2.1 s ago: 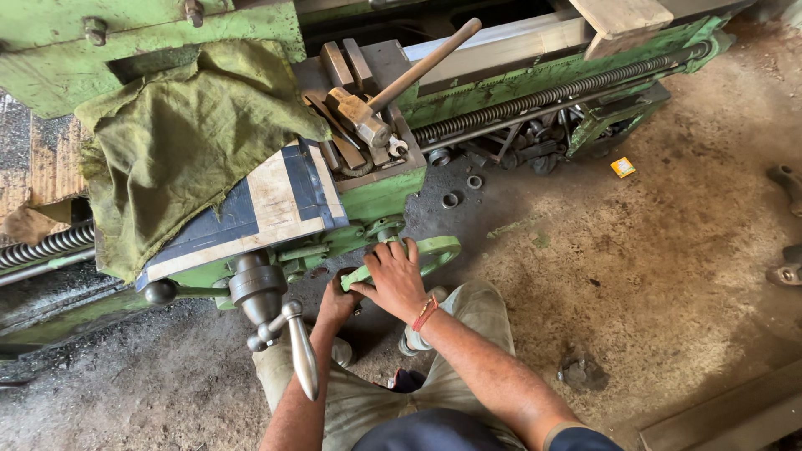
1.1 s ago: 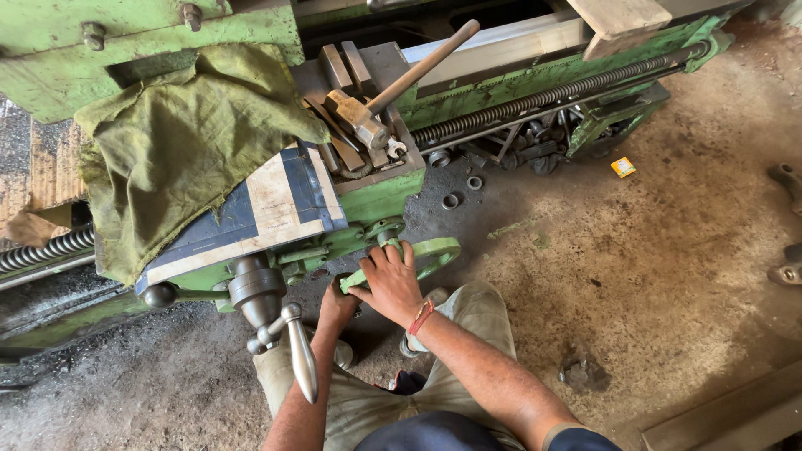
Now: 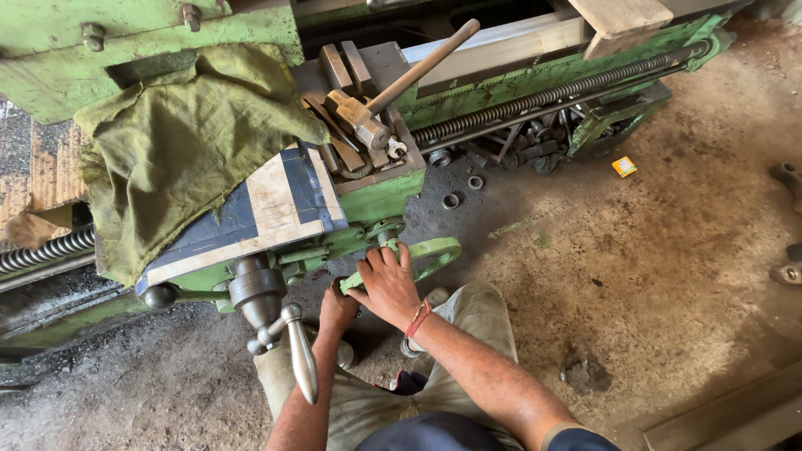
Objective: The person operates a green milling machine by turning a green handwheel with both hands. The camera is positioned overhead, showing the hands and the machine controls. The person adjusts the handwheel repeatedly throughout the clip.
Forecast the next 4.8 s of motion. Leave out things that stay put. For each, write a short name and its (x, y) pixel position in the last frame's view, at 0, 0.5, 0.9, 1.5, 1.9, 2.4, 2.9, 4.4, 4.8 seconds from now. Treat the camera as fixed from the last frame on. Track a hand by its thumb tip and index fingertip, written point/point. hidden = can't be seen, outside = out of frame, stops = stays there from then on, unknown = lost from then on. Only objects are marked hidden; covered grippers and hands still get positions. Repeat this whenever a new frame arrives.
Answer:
right hand: (350, 294)/(365, 268) (351, 291)/(365, 267) (350, 291)/(364, 266) (349, 290)/(362, 264) (349, 291)/(362, 264) (384, 269)/(397, 241) (394, 268)/(408, 239) stops

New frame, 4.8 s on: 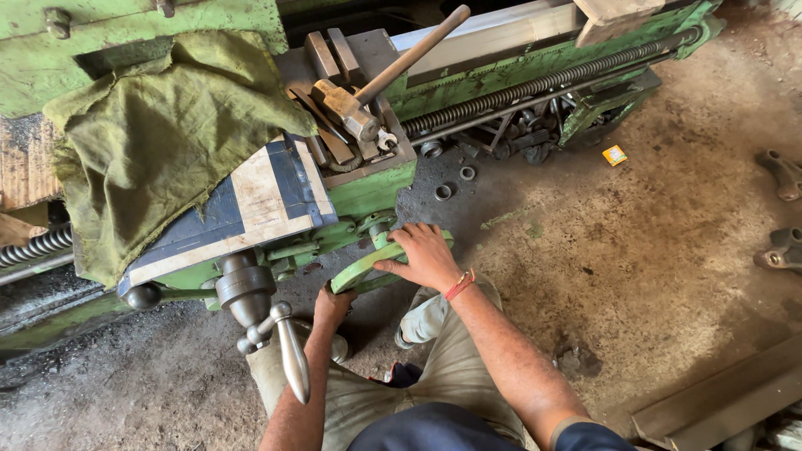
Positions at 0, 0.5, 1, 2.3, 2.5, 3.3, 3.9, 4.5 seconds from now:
left hand: (355, 292)/(340, 282) (355, 293)/(342, 283) (356, 293)/(343, 281) (356, 295)/(345, 285) (356, 293)/(324, 269) (363, 273)/(351, 240) (356, 270)/(347, 243) (356, 264)/(349, 245)
right hand: (376, 270)/(393, 238) (375, 270)/(391, 240) (373, 271)/(391, 240) (368, 274)/(387, 241) (367, 272)/(386, 241) (363, 276)/(383, 241) (381, 274)/(383, 246) (399, 260)/(396, 237)

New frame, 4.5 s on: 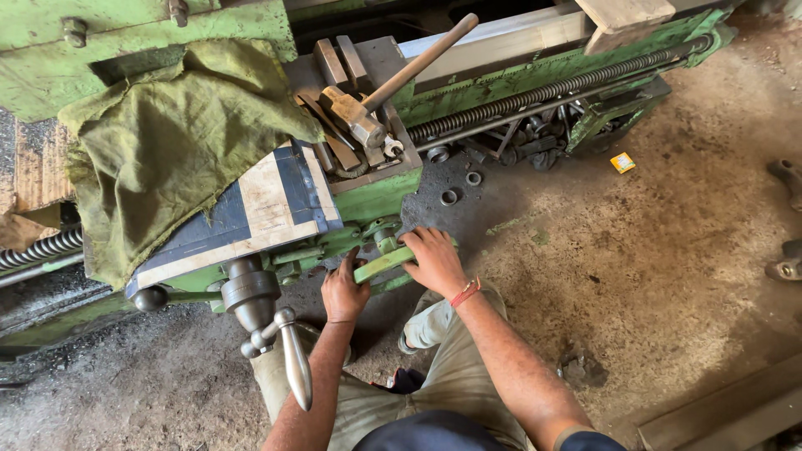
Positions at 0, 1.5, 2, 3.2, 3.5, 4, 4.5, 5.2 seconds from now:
left hand: (363, 266)/(356, 248) (362, 268)/(355, 251) (361, 268)/(355, 253) (361, 270)/(354, 257) (362, 272)/(354, 257) (363, 277)/(353, 260) stops
right hand: (406, 264)/(403, 241) (403, 264)/(400, 243) (403, 265)/(399, 244) (400, 266)/(395, 244) (399, 267)/(394, 244) (398, 269)/(393, 247) stops

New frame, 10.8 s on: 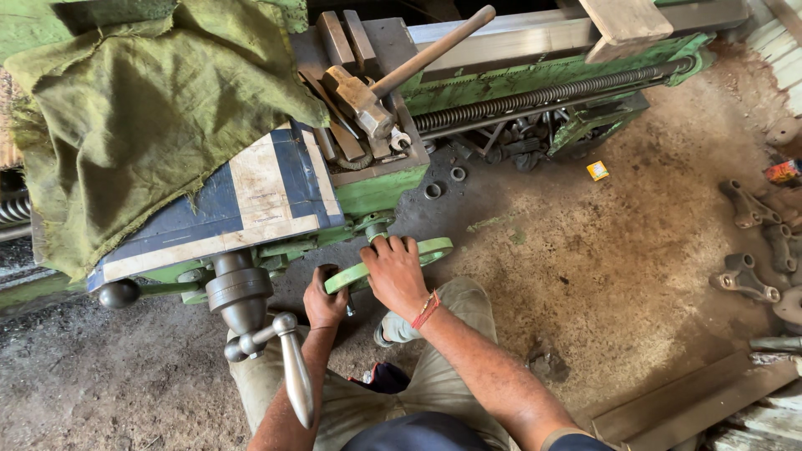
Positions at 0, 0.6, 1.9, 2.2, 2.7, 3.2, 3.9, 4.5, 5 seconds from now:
left hand: (344, 278)/(334, 268) (344, 280)/(334, 270) (357, 271)/(348, 253) (356, 273)/(350, 244) (354, 275)/(347, 243) (353, 273)/(348, 246) (351, 272)/(346, 254) stops
right hand: (370, 276)/(366, 254) (370, 272)/(365, 256) (369, 272)/(353, 244) (370, 279)/(378, 249) (376, 268)/(396, 242) (375, 273)/(395, 247) stops

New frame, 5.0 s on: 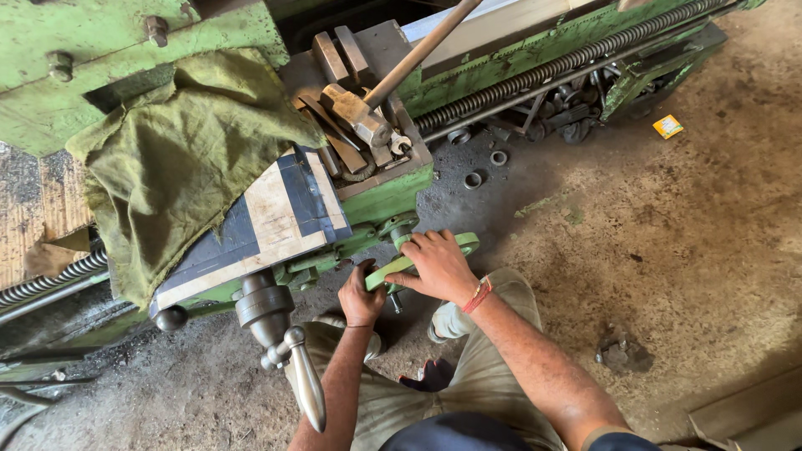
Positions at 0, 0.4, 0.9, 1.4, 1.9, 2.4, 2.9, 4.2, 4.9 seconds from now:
right hand: (387, 282)/(406, 250) (387, 281)/(407, 254) (385, 282)/(406, 254) (382, 283)/(405, 257) (380, 284)/(401, 257) (380, 280)/(400, 254) (379, 281)/(398, 256) (375, 283)/(393, 259) (373, 284)/(392, 261)

